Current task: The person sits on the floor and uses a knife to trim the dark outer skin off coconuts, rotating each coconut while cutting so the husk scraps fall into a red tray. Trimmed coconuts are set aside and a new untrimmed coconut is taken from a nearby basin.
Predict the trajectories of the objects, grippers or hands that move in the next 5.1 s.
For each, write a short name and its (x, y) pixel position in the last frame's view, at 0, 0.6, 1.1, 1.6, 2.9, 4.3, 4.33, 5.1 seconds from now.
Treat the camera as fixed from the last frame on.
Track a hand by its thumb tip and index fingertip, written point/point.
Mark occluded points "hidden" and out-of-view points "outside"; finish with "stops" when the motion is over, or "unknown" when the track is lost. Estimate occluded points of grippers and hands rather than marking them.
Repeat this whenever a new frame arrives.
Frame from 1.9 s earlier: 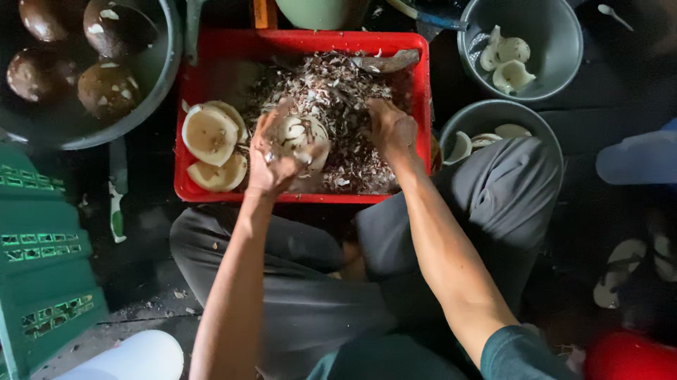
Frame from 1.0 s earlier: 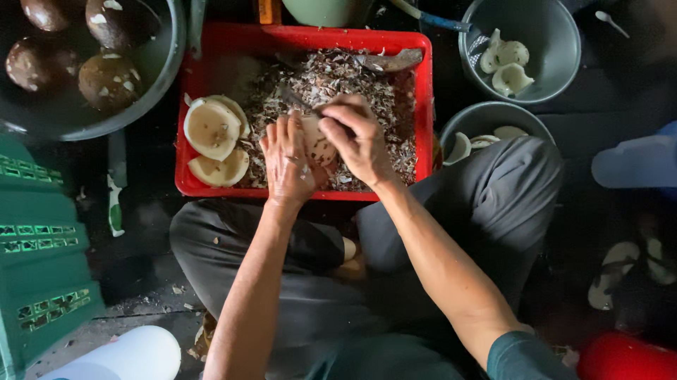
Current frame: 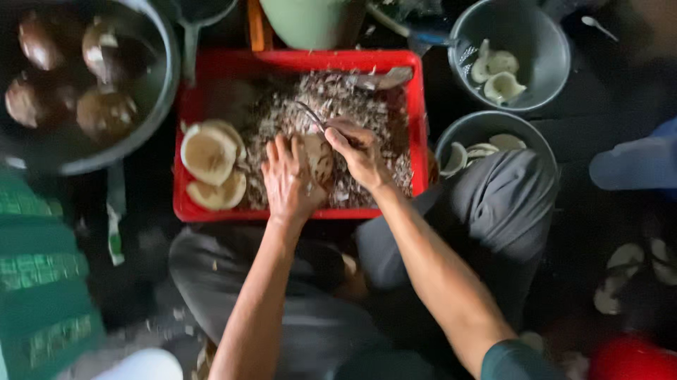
peeled white coconut: (314, 158) (310, 154) (297, 153) (299, 153) (303, 159) (322, 139) stops
dark metal peeler: (319, 121) (314, 116) (291, 121) hidden hidden hidden hidden hidden
left hand: (325, 170)/(298, 128) (325, 169)/(287, 130) (320, 171)/(285, 136) (314, 163)/(284, 127) (301, 145)/(290, 130) (299, 111)/(297, 120) (293, 112)/(292, 122) (294, 130)/(309, 127)
right hand: (327, 127)/(320, 121) (322, 131)/(329, 142) (295, 130)/(291, 130) (292, 135)/(293, 138) (334, 129)/(333, 122) (332, 146)/(332, 106) (329, 148)/(331, 102) (322, 176)/(320, 115)

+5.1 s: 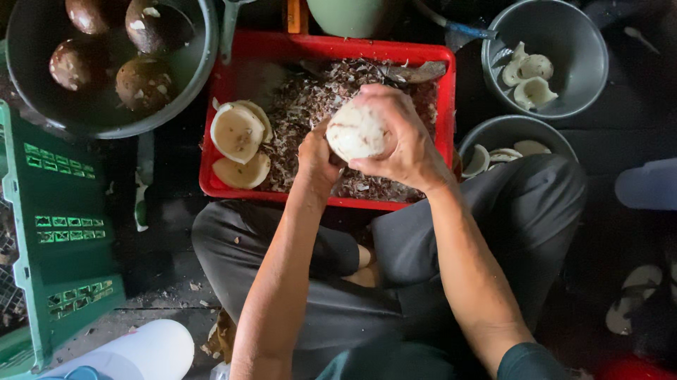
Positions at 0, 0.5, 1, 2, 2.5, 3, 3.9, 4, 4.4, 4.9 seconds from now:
peeled white coconut: (358, 132) (371, 122) (380, 114) outside outside (10, 271) (321, 137) (323, 148) (324, 147) (316, 150)
curved knife with thick wrapped handle: (416, 73) (416, 73) (416, 73) (416, 73) (416, 73) (416, 73) (416, 73) (416, 73) (416, 73) (403, 68)
left hand: (327, 116)/(341, 115) (315, 117)/(335, 114) (334, 130)/(342, 132) (339, 177)/(327, 157) (328, 188)/(313, 171) (322, 196)/(301, 175) (345, 160)/(295, 111) (343, 170)/(303, 117) (355, 177)/(293, 126) (342, 176)/(291, 129)
right hand: (355, 166)/(362, 105) (400, 129)/(384, 85) (433, 97)/(377, 86) outside outside (17, 240)/(24, 237) (390, 133)/(401, 118) (390, 141)/(400, 123) (406, 119)/(409, 104) (415, 88)/(409, 60)

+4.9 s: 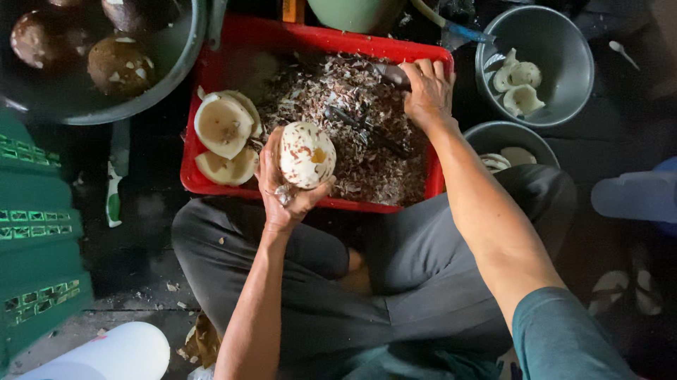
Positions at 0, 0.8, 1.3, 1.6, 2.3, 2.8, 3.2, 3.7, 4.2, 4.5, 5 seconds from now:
peeled white coconut: (307, 154) (317, 161) (317, 160) (318, 159) (319, 159) (316, 156) (317, 157) (315, 153) (312, 133) stops
large broad-bladed knife: hidden hidden hidden hidden (335, 80) (336, 70) (332, 54) (366, 111) (344, 114) (337, 129) (331, 139)
curved knife with thick wrapped handle: (398, 74) (401, 65) (386, 65) (395, 64) (409, 62) stops
left hand: (332, 182)/(280, 131) (340, 188)/(292, 135) (341, 188)/(292, 134) (340, 188)/(292, 134) (341, 186)/(293, 133) (341, 184)/(290, 131) (340, 186)/(291, 131) (339, 182)/(289, 128) (338, 169)/(277, 112) (329, 163)/(280, 117) (326, 168)/(281, 118)
right hand: (409, 96)/(404, 67) (419, 81)/(413, 61) (401, 84)/(395, 70) (402, 92)/(387, 78) (332, 91)/(331, 74) (328, 90)/(329, 61) (350, 92)/(358, 55) (371, 150)/(366, 119) (366, 177)/(371, 149) (361, 174)/(361, 154) (356, 180)/(360, 164)

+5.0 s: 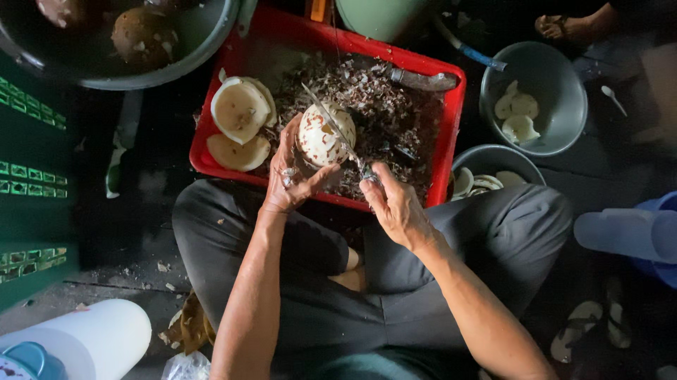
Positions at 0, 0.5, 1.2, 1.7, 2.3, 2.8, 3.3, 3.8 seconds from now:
large broad-bladed knife: (345, 142) (363, 124) (344, 140) (341, 145) (342, 148) (350, 156) (387, 130) (366, 139)
left hand: (336, 169)/(299, 117) (318, 151)/(299, 123) (340, 124)/(305, 123) (340, 131)/(306, 127) (330, 139)/(308, 128) (335, 145)/(309, 127) (336, 177)/(324, 104) (347, 173)/(315, 107)
right hand: (364, 184)/(369, 169) (376, 184)/(372, 165) (364, 183)/(371, 166) (355, 180)/(364, 159) (364, 182)/(366, 170) (377, 184)/(377, 194) (403, 173)/(391, 163) (379, 190)/(372, 176)

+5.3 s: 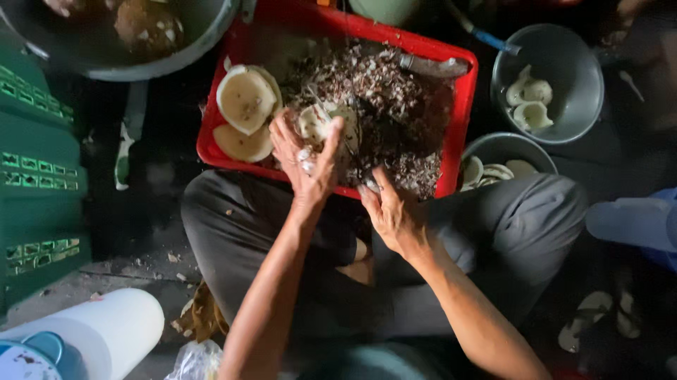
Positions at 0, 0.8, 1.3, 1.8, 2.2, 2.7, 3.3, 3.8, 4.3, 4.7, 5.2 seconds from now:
peeled white coconut: (328, 129) (340, 127) (343, 127) (337, 130) (318, 128) (319, 138) (307, 144) (326, 141) (337, 142) stops
large broad-bladed knife: (354, 153) (341, 148) (350, 150) (390, 115) (358, 92) stops
white coconut flesh half: hidden hidden hidden hidden hidden hidden (386, 111) (396, 116) (397, 112) (392, 116) (404, 98)
small yellow coconut sprout: hidden hidden hidden hidden (329, 129) (331, 131) (326, 139) (326, 139) (333, 134) (339, 131) (321, 82)
left hand: (337, 123)/(294, 113) (334, 125)/(306, 115) (327, 133)/(305, 116) (330, 138)/(297, 108) (326, 145)/(302, 105) (318, 154)/(313, 108) (292, 146)/(312, 109) (310, 150)/(308, 110) (336, 159)/(342, 128) (344, 128)/(343, 115) (389, 121)/(361, 84)
right hand: (365, 189)/(374, 172) (353, 177)/(353, 155) (371, 181)/(374, 192) (400, 139)/(411, 101) (334, 143)/(318, 99) (354, 109)/(343, 93) (399, 99)/(392, 81) (404, 106)/(405, 88) (414, 100)/(410, 86) (406, 103)/(406, 88) (416, 97)/(414, 89)

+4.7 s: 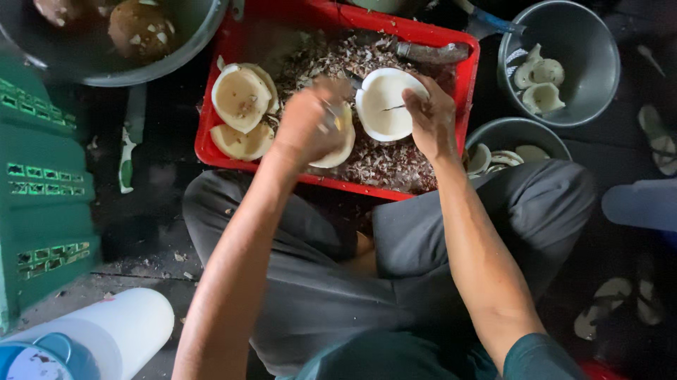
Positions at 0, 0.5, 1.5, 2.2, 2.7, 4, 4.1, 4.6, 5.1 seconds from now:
peeled white coconut: (332, 142) (332, 142) (332, 142) (332, 142) (327, 133) (327, 175) (298, 163) (197, 91) (286, 67)
white coconut flesh half: (390, 104) (401, 85) (427, 343) (404, 102) (403, 104) (382, 117) (393, 108) (352, 92) (355, 78)
broken white coconut flesh piece: hidden hidden (343, 128) (338, 124) (384, 108) hidden hidden hidden hidden
small yellow coconut sprout: (336, 122) (315, 73) (315, 73) (315, 73) (315, 73) (315, 73) (315, 73) (315, 73) hidden
left hand: (341, 119)/(340, 106) (386, 110)/(355, 73) (336, 137)/(342, 100) (333, 114)/(333, 104) (318, 128)/(312, 103) (337, 144)/(340, 131) (308, 142)/(310, 127) (221, 95)/(211, 84) (311, 69)/(320, 74)
right hand: (404, 91)/(404, 75) (414, 83)/(411, 75) outside/(522, 332) (399, 126)/(398, 70) (409, 121)/(411, 83) (393, 120)/(401, 97) (400, 110)/(412, 88) (357, 100)/(358, 60) (370, 89)/(354, 72)

